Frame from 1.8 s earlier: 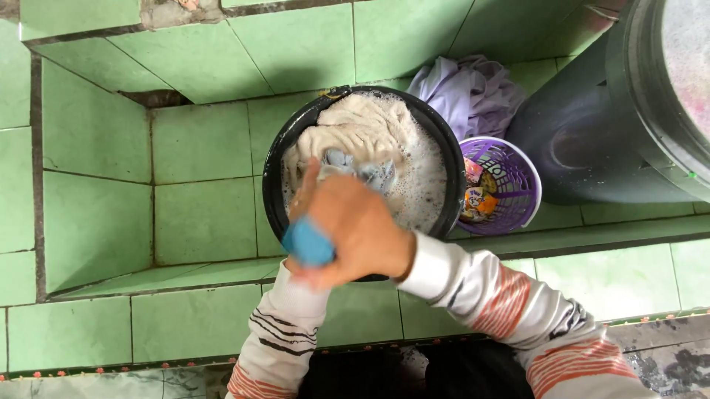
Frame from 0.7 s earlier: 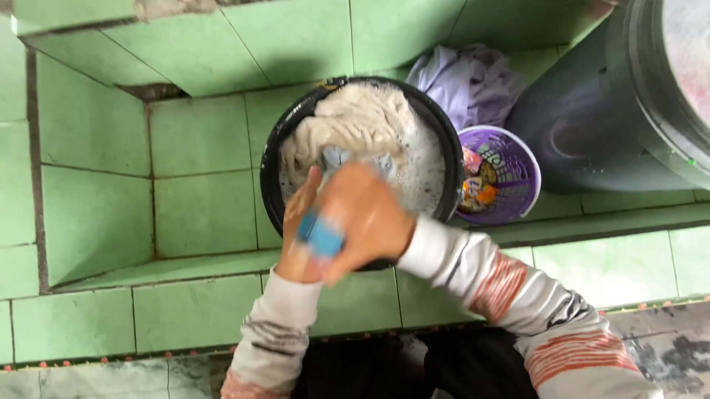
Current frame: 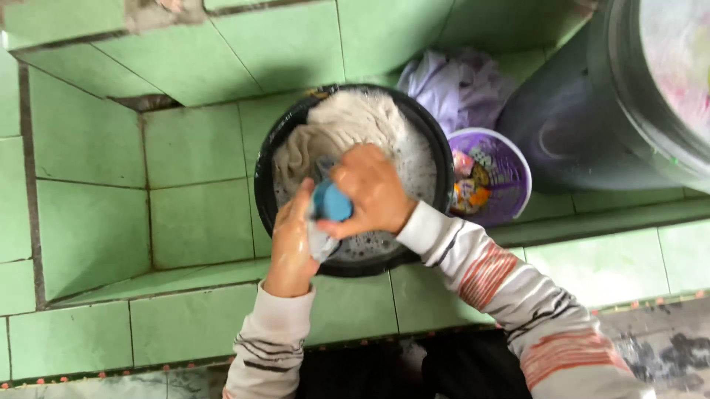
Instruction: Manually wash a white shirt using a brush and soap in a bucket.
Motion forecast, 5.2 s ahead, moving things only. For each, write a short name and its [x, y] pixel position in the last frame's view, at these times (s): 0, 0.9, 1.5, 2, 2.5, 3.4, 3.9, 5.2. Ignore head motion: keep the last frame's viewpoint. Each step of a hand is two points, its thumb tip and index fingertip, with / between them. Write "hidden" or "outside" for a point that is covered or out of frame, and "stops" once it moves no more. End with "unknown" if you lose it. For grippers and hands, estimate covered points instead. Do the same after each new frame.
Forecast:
blue scrub brush: [332, 202] [337, 150] [316, 175] [331, 179] [356, 190] [318, 181] [309, 239] [336, 206]
wet bluish-white shirt: [321, 227] [314, 209] [321, 220] [310, 215] [300, 201] [324, 217] [330, 175] [314, 207]
left hand: [320, 193]/[315, 174] [274, 175]/[297, 165] [293, 184]/[310, 177] [286, 180]/[300, 176] [258, 168]/[283, 168] [300, 178]/[323, 181] [294, 180]/[314, 182] [286, 170]/[316, 165]
right hand: [321, 248]/[335, 197] [346, 177]/[352, 133] [324, 196]/[311, 141] [343, 202]/[325, 152] [358, 174]/[336, 185] [329, 200]/[324, 156] [315, 277]/[306, 200] [337, 247]/[338, 175]

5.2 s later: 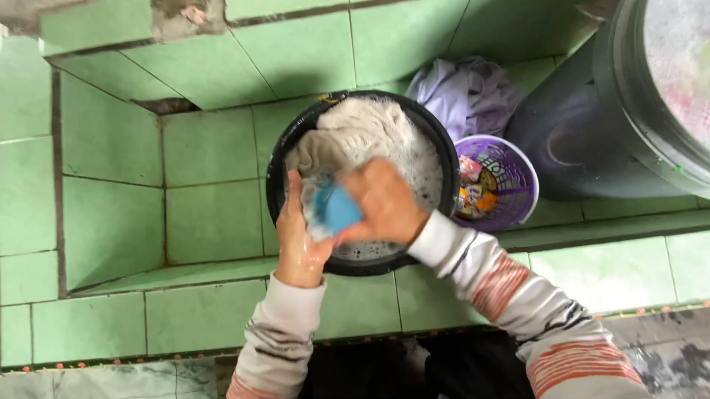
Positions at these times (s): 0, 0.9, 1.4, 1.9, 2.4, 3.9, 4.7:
blue scrub brush: [337, 207] [378, 173] stops
wet bluish-white shirt: [316, 207] [345, 205] [326, 196] [317, 191] [328, 222] [331, 211] [330, 215]
left hand: [290, 171]/[319, 166] [330, 174]/[344, 179] [300, 186]/[311, 187] [310, 185]/[323, 178] [315, 179]/[328, 171] [309, 180]/[329, 176] [307, 179]/[330, 180]
right hand: [338, 248]/[340, 177] [338, 190]/[335, 176] [283, 263]/[312, 258] [296, 225]/[293, 206] [307, 198]/[314, 195] [294, 226]/[305, 223] [302, 172]/[320, 184]

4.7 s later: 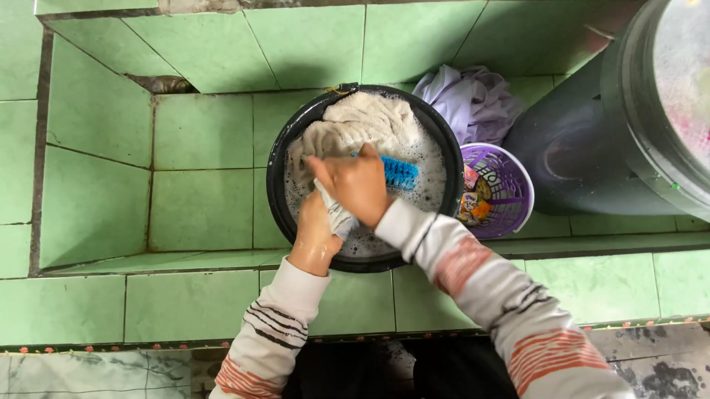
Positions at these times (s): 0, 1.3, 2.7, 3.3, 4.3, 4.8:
wet bluish-white shirt: [336, 213] [312, 189] [339, 194] [336, 200] [330, 181] [330, 184]
left hand: [315, 177]/[337, 179] [308, 188]/[330, 181] [312, 214]/[333, 214] [318, 190]/[307, 177] [373, 215]/[351, 201] [364, 212]/[348, 199]
right hand: [314, 168]/[330, 181] [301, 212]/[315, 205] [301, 201]/[321, 209] [331, 154]/[356, 165] [449, 210]/[450, 196] [459, 193]/[449, 184]

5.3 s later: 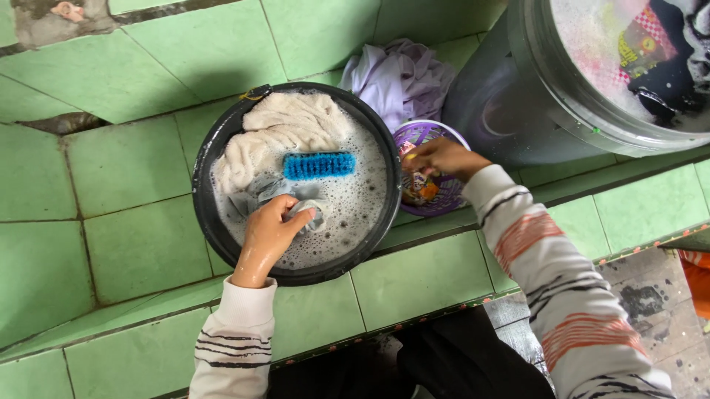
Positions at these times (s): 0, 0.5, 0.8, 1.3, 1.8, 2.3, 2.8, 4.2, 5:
wet bluish-white shirt: [272, 196] [285, 201] [293, 200] [273, 196] [264, 198] [295, 225] [300, 203] [286, 207] [287, 225]
left hand: [311, 212]/[297, 209] [277, 203]/[278, 204] [265, 201]/[278, 195] [235, 191]/[272, 178] [255, 201]/[290, 197] [272, 196]/[290, 196] [252, 196]/[274, 191] [247, 182]/[266, 188] [279, 204]/[291, 206]
right hand: [409, 169]/[405, 168] [311, 205]/[287, 178] [324, 175]/[303, 151] [239, 212]/[273, 214] [247, 195]/[284, 204] [256, 188]/[288, 195] [228, 190]/[263, 198] [259, 165]/[276, 202] [251, 225]/[250, 223]

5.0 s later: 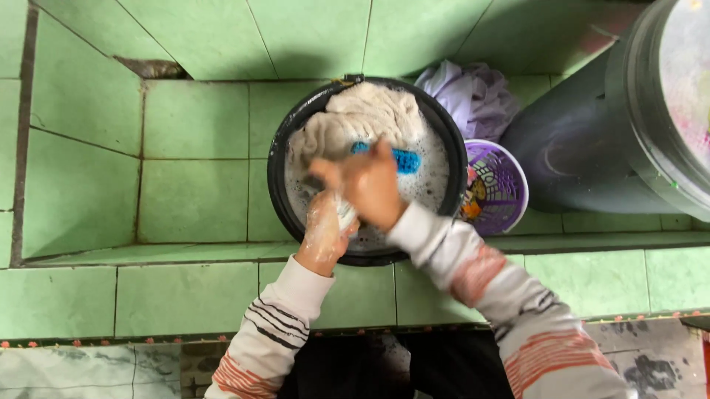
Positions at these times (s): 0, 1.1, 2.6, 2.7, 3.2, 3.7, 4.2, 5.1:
wet bluish-white shirt: [343, 209] [340, 215] [336, 185] [348, 209] [345, 190] [346, 214] [343, 223] [337, 192]
left hand: [334, 188]/[343, 193] [328, 181]/[339, 181] [333, 178]/[344, 185] [335, 177]/[347, 189] [319, 164]/[325, 164] [335, 186]/[347, 183] [325, 182]/[347, 182] [305, 166]/[324, 166]
right hand: [320, 200]/[318, 198] [321, 172]/[346, 186] [309, 215]/[317, 217] [330, 171]/[333, 171] [345, 182]/[340, 189] [326, 184]/[342, 193] [328, 202]/[341, 204] [344, 183]/[350, 182]

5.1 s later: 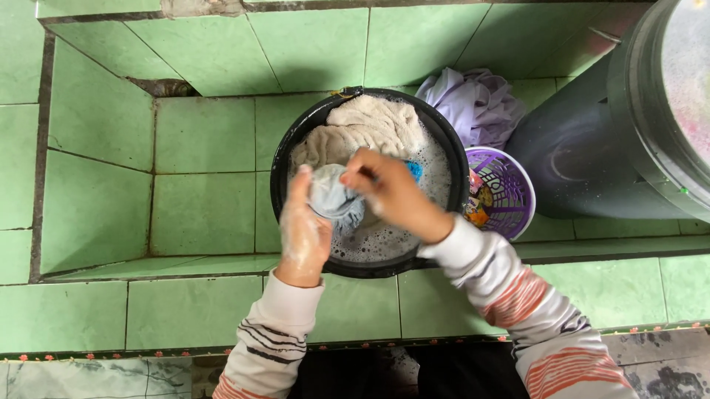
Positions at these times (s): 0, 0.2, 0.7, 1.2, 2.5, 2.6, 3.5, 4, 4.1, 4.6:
wet bluish-white shirt: [335, 195] [339, 187] [354, 192] [343, 214] [335, 208] [343, 204] [334, 193] [317, 195] [347, 213] [347, 215]
left hand: [302, 170]/[321, 169] [314, 165]/[324, 177] [320, 205]/[332, 183] [320, 184]/[344, 193] [319, 203]/[334, 197] [309, 188]/[326, 184] [324, 187]/[338, 181] [316, 195]/[336, 181] [336, 193]/[351, 180] [340, 199]/[351, 190]
right hand: [341, 186]/[347, 185] [352, 155]/[357, 155] [318, 172]/[322, 169] [320, 187]/[339, 174] [323, 183]/[320, 174] [338, 159]/[356, 175] [320, 212]/[314, 198] [310, 232]/[325, 223] [334, 178]/[321, 171] [326, 202]/[316, 197]

